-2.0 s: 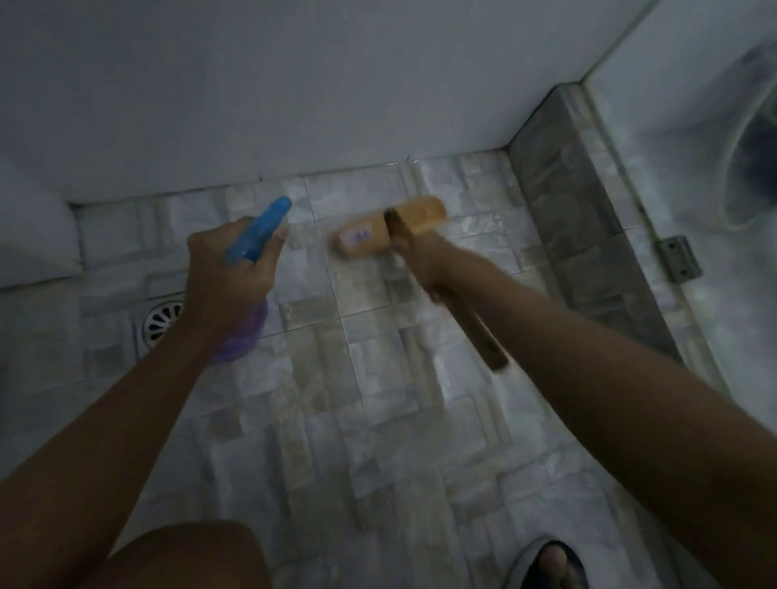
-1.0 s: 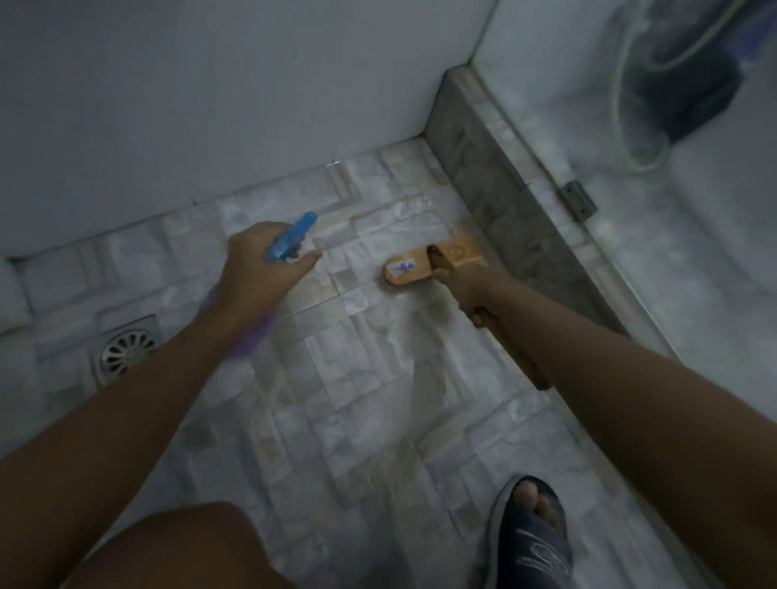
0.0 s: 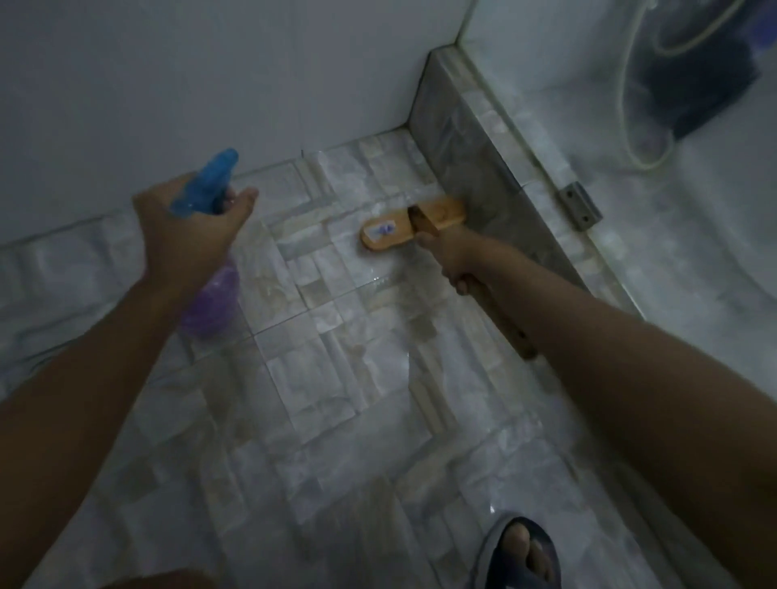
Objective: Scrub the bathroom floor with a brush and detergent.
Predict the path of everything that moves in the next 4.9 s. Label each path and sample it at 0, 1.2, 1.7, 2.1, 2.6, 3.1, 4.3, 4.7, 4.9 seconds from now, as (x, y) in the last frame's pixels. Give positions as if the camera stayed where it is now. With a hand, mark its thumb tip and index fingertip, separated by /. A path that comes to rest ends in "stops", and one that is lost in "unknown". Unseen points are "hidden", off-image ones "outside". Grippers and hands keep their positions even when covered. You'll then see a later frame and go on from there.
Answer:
wooden scrub brush: (419, 225) (467, 299) (531, 407) (526, 410) (469, 303) (486, 333) (418, 222) (418, 232) (398, 255)
purple spray bottle with blue nozzle: (209, 273) (261, 310) (362, 349) (331, 344) (282, 330) (299, 330) (204, 293) (188, 284) (180, 306)
left hand: (247, 184)/(234, 202) (353, 288)/(330, 282) (461, 362)/(427, 347) (418, 330)/(392, 312) (368, 292)/(341, 288) (403, 355)/(385, 334) (249, 213)/(235, 230) (225, 198)/(213, 216) unknown
right hand: (438, 267)/(429, 240) (465, 320)/(469, 309) (534, 423)/(549, 461) (530, 427)/(547, 459) (472, 321)/(482, 320) (492, 349)/(489, 352) (437, 276)/(428, 249) (419, 266)/(424, 253) unknown

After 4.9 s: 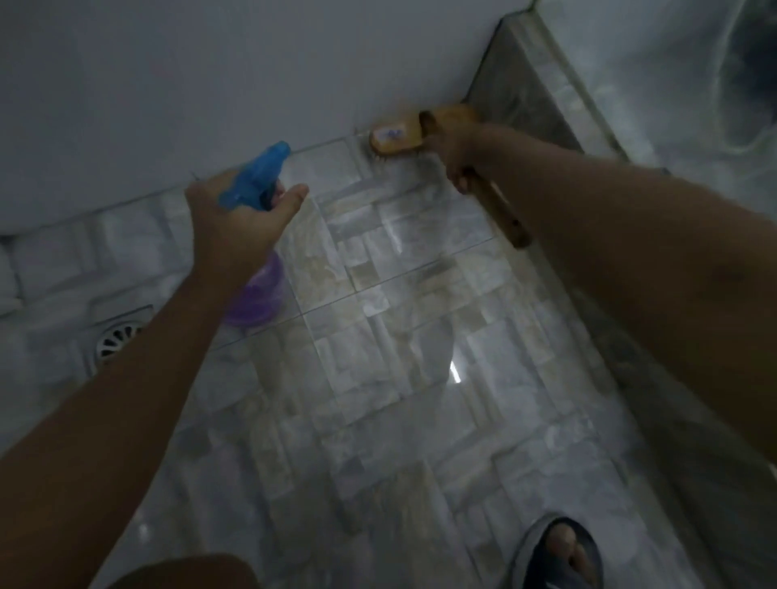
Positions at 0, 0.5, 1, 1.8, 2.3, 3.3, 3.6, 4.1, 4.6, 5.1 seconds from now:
wooden scrub brush: (451, 239) (389, 305) (313, 324) (223, 361) (103, 283) outside outside outside (194, 370) (147, 306)
purple spray bottle with blue nozzle: (241, 282) (220, 334) (66, 454) outside outside outside outside outside outside outside

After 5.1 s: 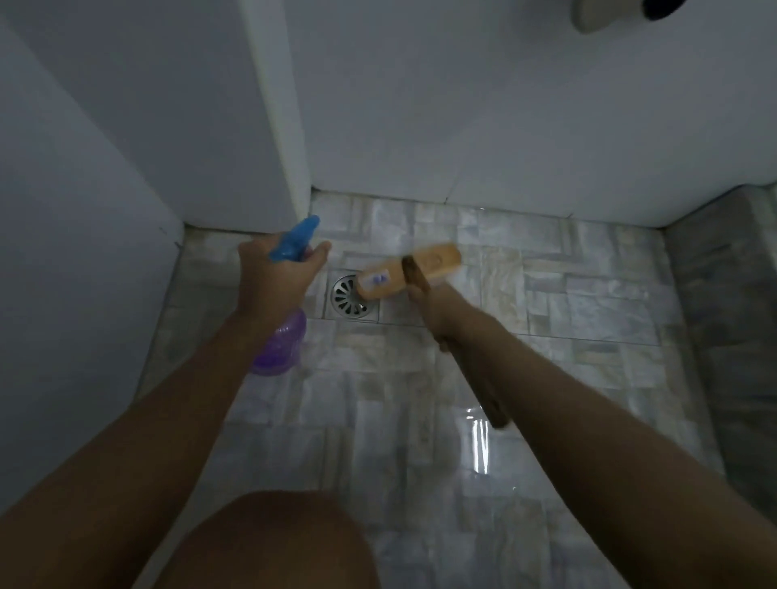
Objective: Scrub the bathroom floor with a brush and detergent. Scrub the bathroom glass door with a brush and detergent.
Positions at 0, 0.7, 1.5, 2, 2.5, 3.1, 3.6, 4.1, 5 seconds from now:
wooden scrub brush: (412, 273) (404, 224) (492, 328) (560, 311) (660, 340) hidden hidden hidden hidden
purple spray bottle with blue nozzle: (280, 319) (283, 322) (386, 315) (444, 280) (568, 370) hidden hidden hidden hidden
left hand: (324, 243)/(307, 260) (310, 241)/(297, 271) (433, 242)/(417, 263) (489, 200)/(473, 215) (595, 274)/(599, 288) unknown
right hand: (407, 277)/(413, 300) (403, 240)/(405, 255) (486, 343)/(481, 376) (548, 330)/(551, 368) (641, 365)/(655, 421) unknown

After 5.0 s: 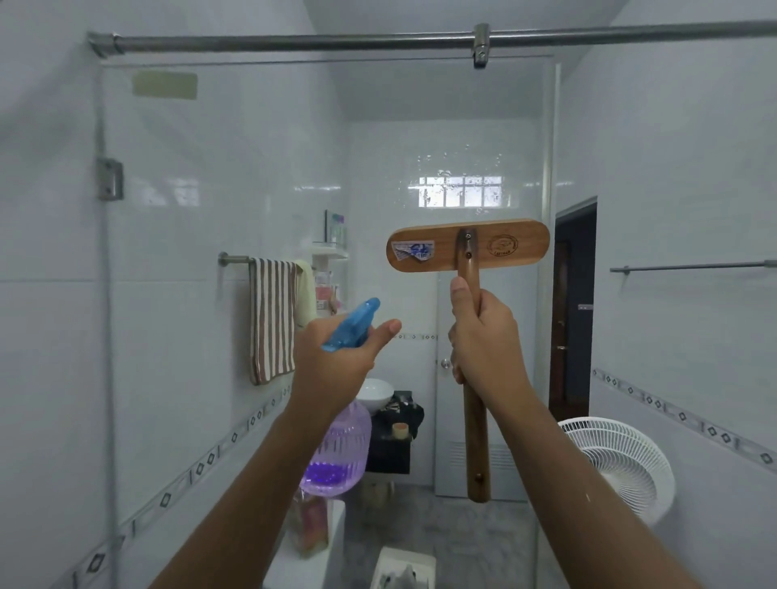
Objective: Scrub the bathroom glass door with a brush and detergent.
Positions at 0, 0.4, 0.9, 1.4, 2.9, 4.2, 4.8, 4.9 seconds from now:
wooden scrub brush: (467, 250) (462, 244) (463, 359) (472, 280) (392, 220) (259, 284) (212, 271) (196, 224)
purple spray bottle with blue nozzle: (334, 425) (338, 415) (346, 425) (362, 440) (246, 408) (126, 418) (55, 440) (52, 441)
left hand: (394, 321)/(374, 338) (381, 297)/(369, 315) (363, 304)/(359, 316) (385, 320)/(378, 333) (293, 290)/(279, 317) (170, 296)/(156, 314) (104, 313)/(96, 332) (97, 313)/(89, 329)
right hand: (460, 280)/(449, 311) (457, 270)/(447, 303) (461, 387)/(448, 412) (465, 302)/(454, 335) (390, 230)/(391, 269) (254, 301)/(253, 334) (202, 284)/(204, 324) (185, 233)/(190, 275)

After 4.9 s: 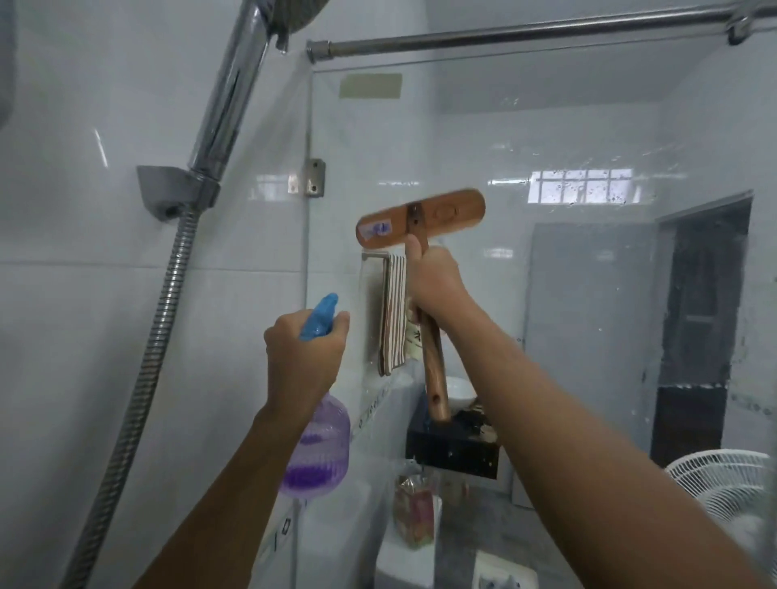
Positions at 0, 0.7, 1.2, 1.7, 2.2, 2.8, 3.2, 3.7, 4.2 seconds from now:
wooden scrub brush: (418, 222) (405, 214) (394, 227) (375, 382) (396, 358) (567, 313) (634, 330) (657, 498) (715, 414)
purple spray bottle with blue nozzle: (314, 420) (297, 433) (300, 427) (292, 458) (295, 470) (430, 543) (540, 569) outside outside
left hand: (343, 305)/(334, 319) (328, 316)/(319, 334) (342, 313)/(327, 328) (328, 340)/(313, 357) (334, 351)/(321, 366) (479, 425)/(466, 448) (588, 455)/(567, 478) (609, 474)/(596, 492) (656, 470)/(636, 482)
right hand: (408, 231)/(404, 272) (397, 228)/(395, 261) (390, 241)/(384, 271) (366, 408)/(358, 431) (386, 381)/(376, 406) (561, 327)/(554, 372) (633, 348)/(623, 389) (664, 536)/(633, 549) (712, 449)/(693, 473)

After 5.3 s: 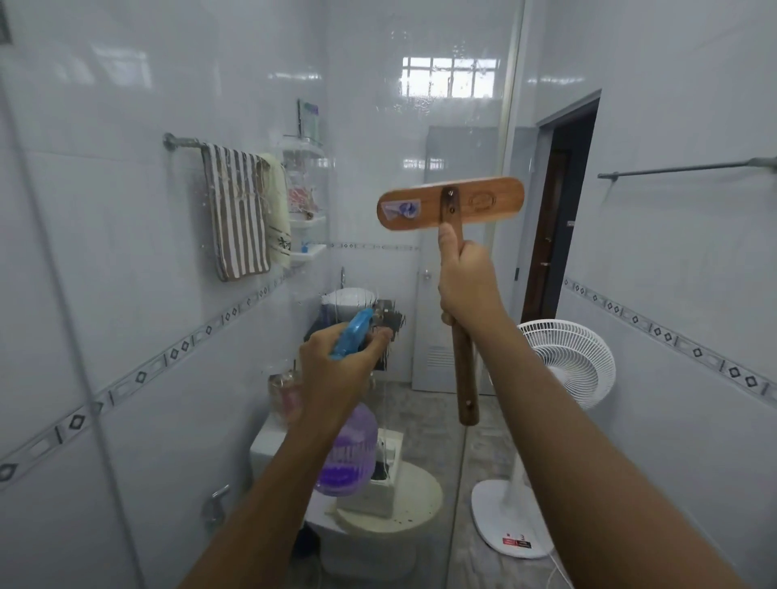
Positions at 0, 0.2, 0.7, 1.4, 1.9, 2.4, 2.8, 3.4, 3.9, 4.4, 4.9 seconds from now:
wooden scrub brush: (450, 208) (449, 200) (443, 199) (413, 358) (399, 339) (362, 155) (353, 166) (339, 173) (300, 355) (278, 292) (226, 189)
purple spray bottle with blue nozzle: (346, 425) (357, 418) (347, 418) (334, 433) (312, 428) (260, 425) (237, 413) (224, 420) (206, 434) (181, 436) (131, 438)
left hand: (385, 329)/(374, 334) (396, 323)/(386, 336) (393, 325)/(377, 335) (369, 331)/(354, 344) (345, 321)/(333, 341) (293, 321)/(281, 346) (272, 317)/(267, 335) (274, 319)/(257, 342) (240, 329)/(228, 356) (215, 325)/(206, 352) (185, 323)/(172, 348)
right hand: (443, 226)/(434, 265) (444, 217)/(436, 256) (440, 218)/(433, 257) (402, 381)/(390, 402) (390, 365)/(377, 388) (355, 171)/(353, 212) (347, 184)/(346, 226) (332, 190)/(332, 231) (288, 382)/(281, 405) (264, 320)/(257, 345) (220, 207)/(218, 246)

